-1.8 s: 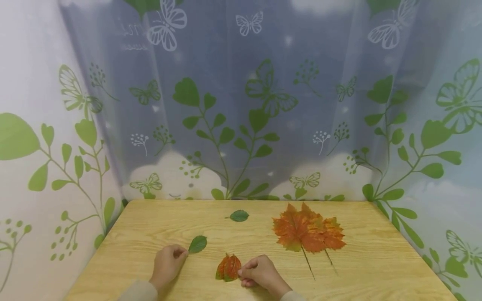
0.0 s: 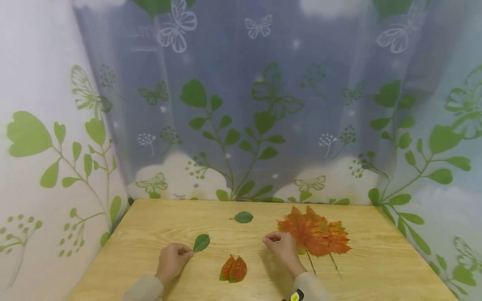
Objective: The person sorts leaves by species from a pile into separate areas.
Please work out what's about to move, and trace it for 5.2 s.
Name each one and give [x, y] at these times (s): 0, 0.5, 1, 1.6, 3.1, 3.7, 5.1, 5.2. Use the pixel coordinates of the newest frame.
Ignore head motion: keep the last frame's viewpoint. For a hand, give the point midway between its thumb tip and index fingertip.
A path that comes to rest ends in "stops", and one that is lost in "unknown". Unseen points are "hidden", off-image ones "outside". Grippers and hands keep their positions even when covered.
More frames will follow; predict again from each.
small green leaf: [243, 217] [243, 217] [243, 217] [243, 217] [243, 219] [244, 220] [243, 206] [242, 206]
right hand: [262, 234] [257, 216] [250, 217] [246, 221] [247, 214] [249, 216] [250, 207] [249, 207]

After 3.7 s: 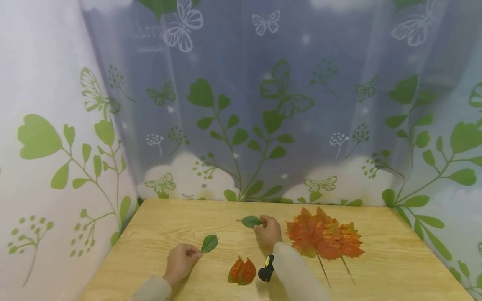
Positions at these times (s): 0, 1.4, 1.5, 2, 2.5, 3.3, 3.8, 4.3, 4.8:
small green leaf: [252, 222] [251, 207] [250, 207] [237, 217] [225, 238] [217, 249] stops
right hand: [257, 217] [258, 208] [257, 207] [246, 213] [231, 226] [226, 236] stops

